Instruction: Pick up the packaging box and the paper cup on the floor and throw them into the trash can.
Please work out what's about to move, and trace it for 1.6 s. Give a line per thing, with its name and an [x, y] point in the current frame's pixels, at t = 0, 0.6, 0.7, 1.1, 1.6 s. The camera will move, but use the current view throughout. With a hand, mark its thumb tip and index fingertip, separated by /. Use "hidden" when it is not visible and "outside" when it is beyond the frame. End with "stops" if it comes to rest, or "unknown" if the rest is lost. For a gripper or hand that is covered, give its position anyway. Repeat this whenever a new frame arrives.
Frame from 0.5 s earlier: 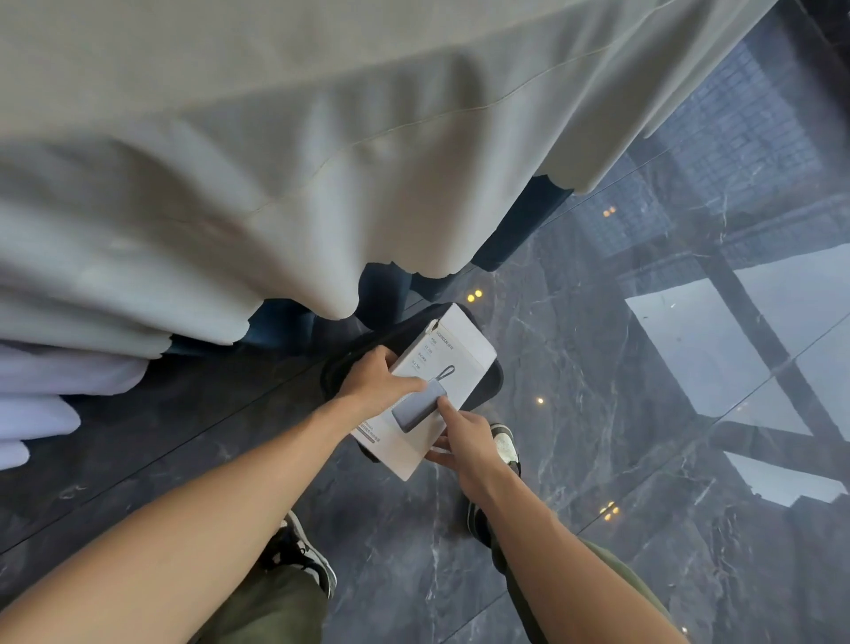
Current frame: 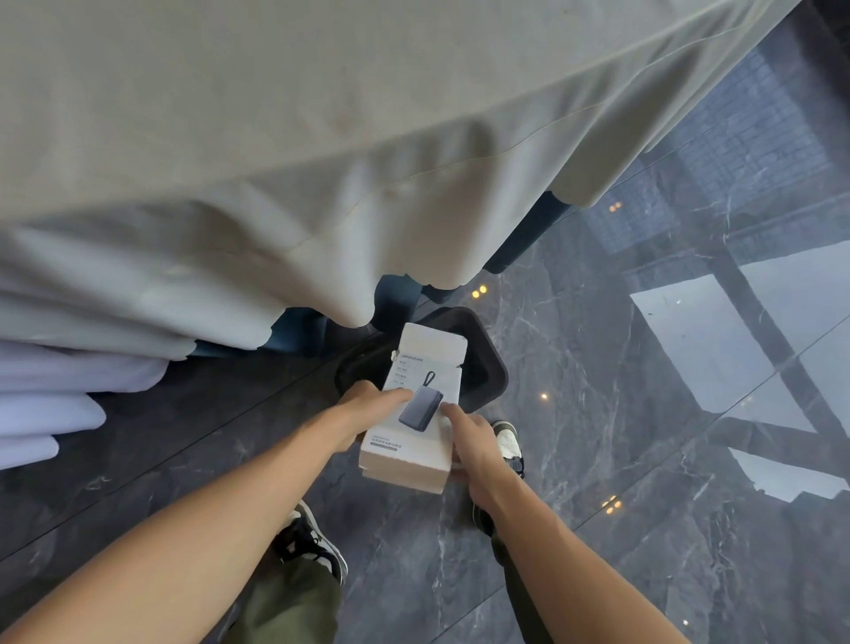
white printed power bank box: [414, 417] [410, 422] [404, 431] [406, 418] [405, 396]
plain white inner box: [401, 482] [468, 423] [469, 410] [462, 399] [453, 392]
left hand: [409, 391]/[404, 399] [394, 409]/[397, 423] [388, 420]/[391, 432] [395, 416]/[402, 435] [392, 398]/[385, 403]
right hand: [446, 409]/[437, 425] [476, 408]/[480, 408] [479, 402]/[487, 400] [482, 389]/[486, 384] [464, 395]/[474, 389]

